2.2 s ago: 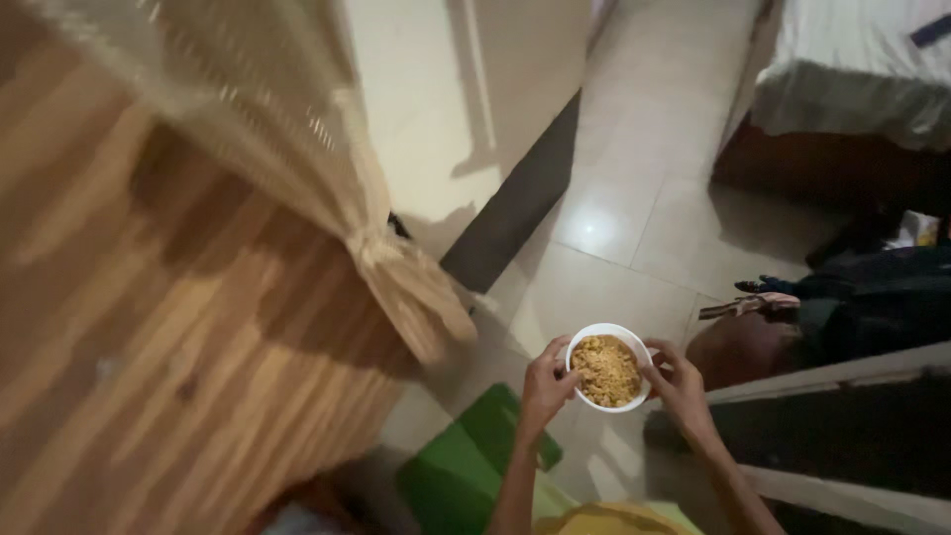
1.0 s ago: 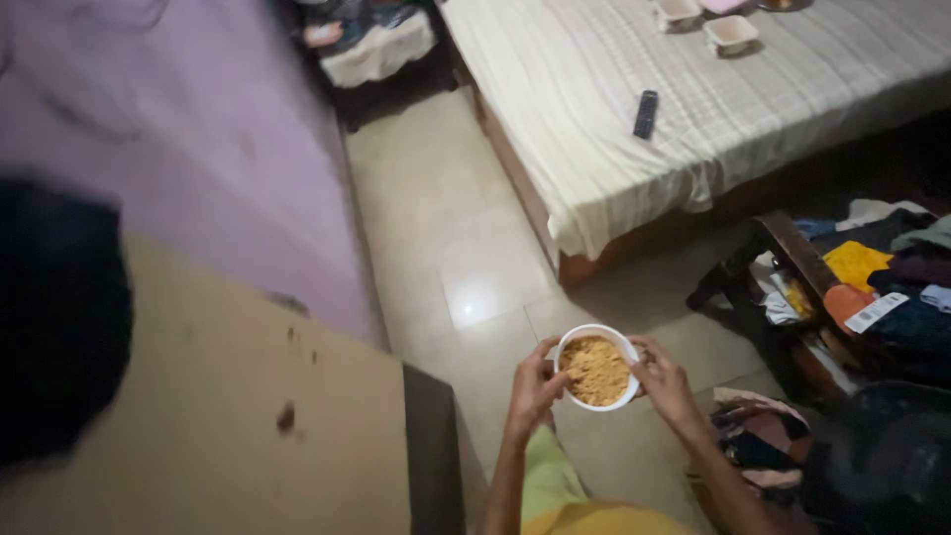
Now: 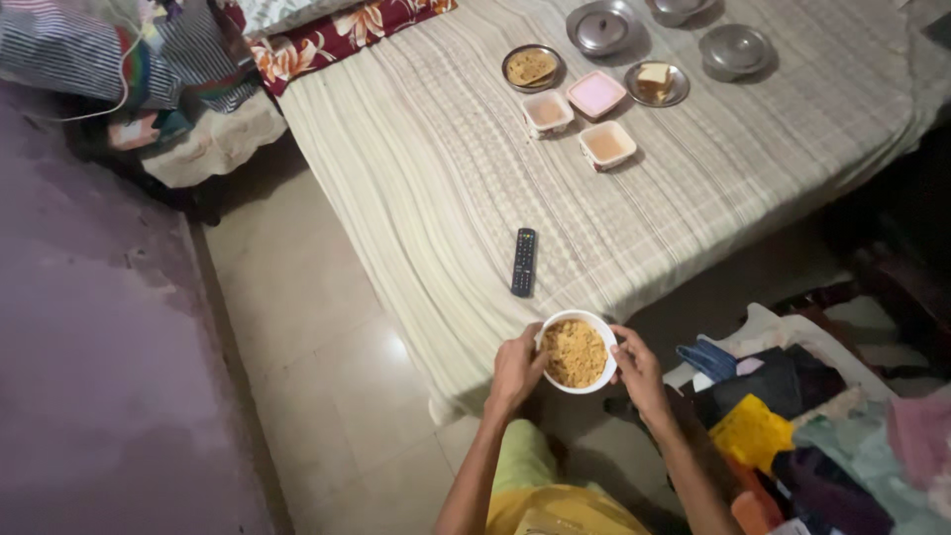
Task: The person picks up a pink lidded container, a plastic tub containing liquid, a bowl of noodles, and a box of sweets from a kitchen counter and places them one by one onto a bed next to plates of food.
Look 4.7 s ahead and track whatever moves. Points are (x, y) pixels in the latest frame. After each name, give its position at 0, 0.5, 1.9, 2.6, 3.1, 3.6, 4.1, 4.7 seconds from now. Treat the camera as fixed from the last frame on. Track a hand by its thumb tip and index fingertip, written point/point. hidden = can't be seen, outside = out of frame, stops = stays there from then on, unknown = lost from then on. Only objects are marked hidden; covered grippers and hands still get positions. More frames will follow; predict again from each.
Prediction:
white bowl of noodles: (575, 351) (562, 192) (567, 146) hidden hidden hidden hidden hidden
left hand: (548, 352)/(544, 323) (537, 207)/(534, 192) (634, 258)/(635, 234) outside outside outside outside outside
right hand: (613, 349)/(609, 331) (609, 233)/(605, 225) (680, 296)/(684, 288) outside outside outside outside outside

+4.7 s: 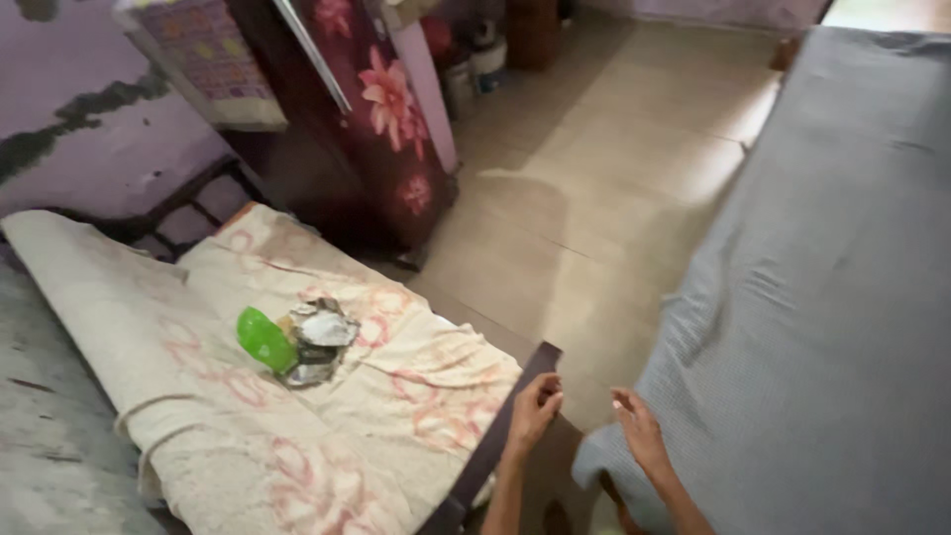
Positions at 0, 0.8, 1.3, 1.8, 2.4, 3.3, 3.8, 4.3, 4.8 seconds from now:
left hand: (559, 395)/(556, 378) (555, 255)/(548, 245) (566, 193)/(561, 187) (524, 113)/(519, 109) (487, 48)/(481, 47) outside outside outside outside
right hand: (617, 402)/(616, 387) (587, 233)/(581, 227) (605, 163)/(600, 160) (574, 87)/(571, 88) (523, 21)/(519, 26) outside outside outside outside

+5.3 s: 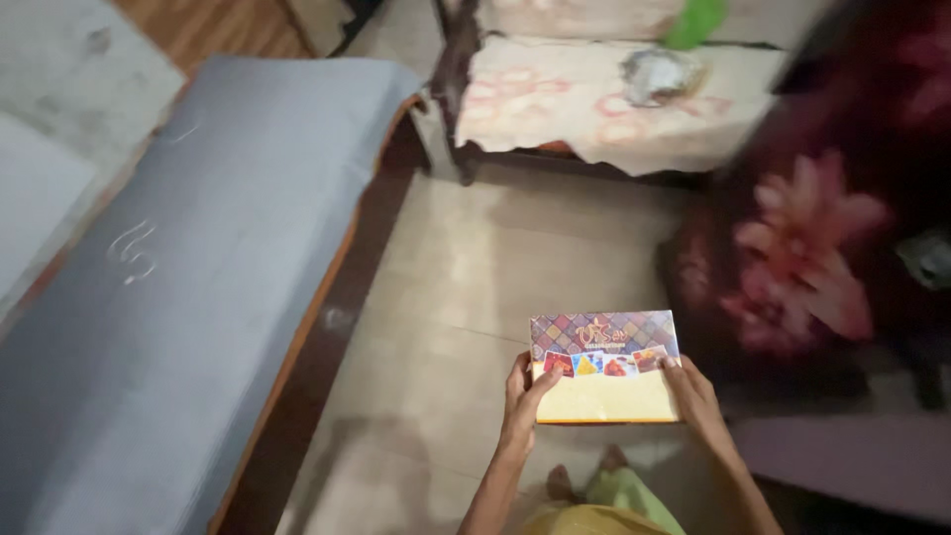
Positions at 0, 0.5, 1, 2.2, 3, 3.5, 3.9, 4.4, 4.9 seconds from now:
yellow and purple box of sweets: (605, 367) (439, 263) (380, 183) (356, 27) outside outside outside outside outside
left hand: (558, 368)/(549, 349) (395, 271)/(393, 266) (337, 183)/(340, 187) (321, 23)/(324, 35) outside outside outside outside outside
right hand: (670, 361)/(654, 364) (480, 234)/(479, 243) (420, 160)/(423, 176) (387, 13)/(386, 30) outside outside outside outside outside

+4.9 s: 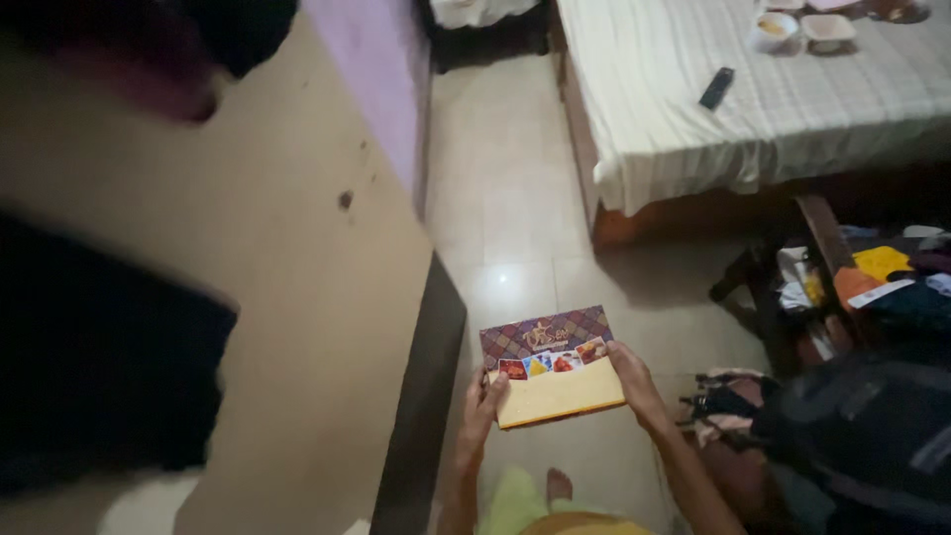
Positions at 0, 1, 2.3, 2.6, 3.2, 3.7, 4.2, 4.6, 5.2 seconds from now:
yellow and purple box of sweets: (551, 367) (723, 136) outside outside (710, 3) outside outside hidden hidden
left hand: (501, 381)/(493, 366) (686, 113)/(686, 115) outside outside/(717, 6) (684, 15)/(673, 15) (679, 5)/(672, 9) (672, 85)/(661, 92) (628, 203)/(623, 206) (680, 423)/(676, 418)
right hand: (613, 346)/(601, 354) (776, 165)/(757, 177) (830, 5)/(815, 18) outside/(783, 5) outside/(731, 3) outside (742, 18)/(737, 6) (645, 104)/(632, 100) (589, 333)/(572, 342)

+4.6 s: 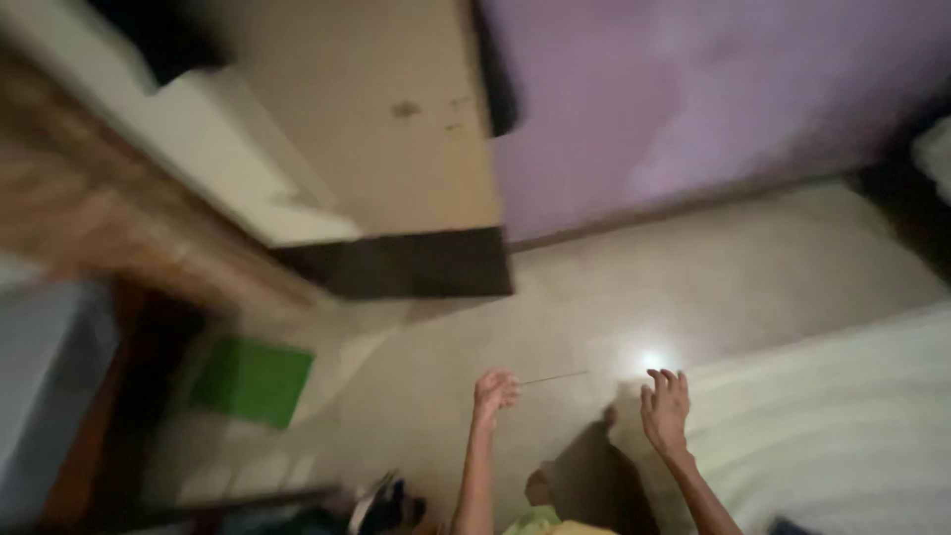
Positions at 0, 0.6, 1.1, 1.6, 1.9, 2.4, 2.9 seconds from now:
left hand: (509, 373)/(512, 371) (281, 403)/(289, 403) (191, 410)/(195, 409) (56, 435)/(63, 437) outside outside outside
right hand: (647, 384)/(653, 368) (357, 332)/(351, 319) (241, 337)/(237, 331) (116, 372)/(111, 366) (29, 415)/(26, 414) outside outside

